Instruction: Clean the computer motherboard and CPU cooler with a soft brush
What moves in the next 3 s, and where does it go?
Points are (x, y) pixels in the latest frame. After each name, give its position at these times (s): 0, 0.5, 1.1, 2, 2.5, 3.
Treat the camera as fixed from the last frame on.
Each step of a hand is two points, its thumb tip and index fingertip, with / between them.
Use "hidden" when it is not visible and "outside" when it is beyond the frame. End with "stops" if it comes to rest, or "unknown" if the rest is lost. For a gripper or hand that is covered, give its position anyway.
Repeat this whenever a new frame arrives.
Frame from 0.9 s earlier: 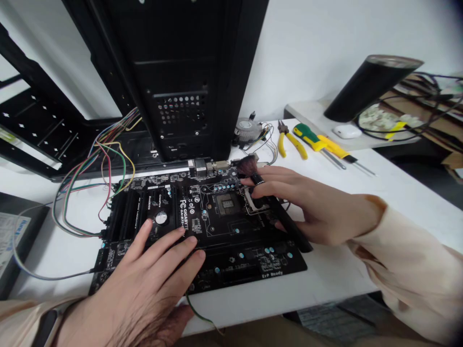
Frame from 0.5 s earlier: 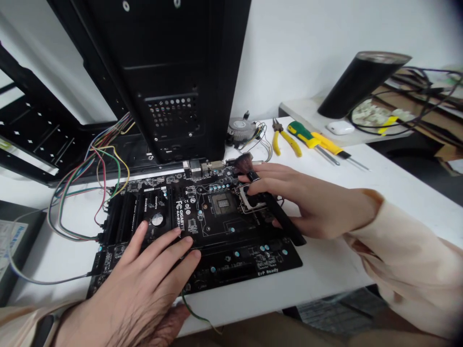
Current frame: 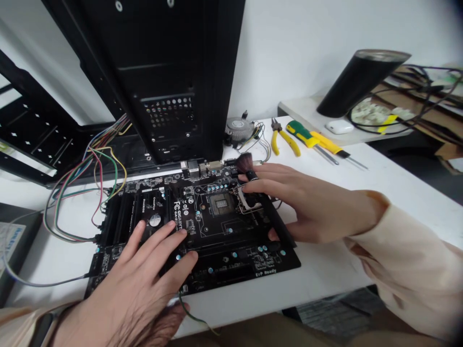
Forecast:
black soft-bristled brush: (266, 200) (265, 201) (265, 202) (267, 202) (299, 229) (229, 235)
left hand: (192, 298)/(197, 257) (192, 299)/(194, 259) (192, 296)/(194, 259) (193, 298)/(195, 259) (191, 298)/(188, 268) (189, 305)/(193, 272)
right hand: (265, 228)/(244, 196) (264, 228)/(242, 195) (270, 226)/(240, 195) (276, 221)/(244, 197) (263, 224)/(257, 219) (234, 215)/(215, 212)

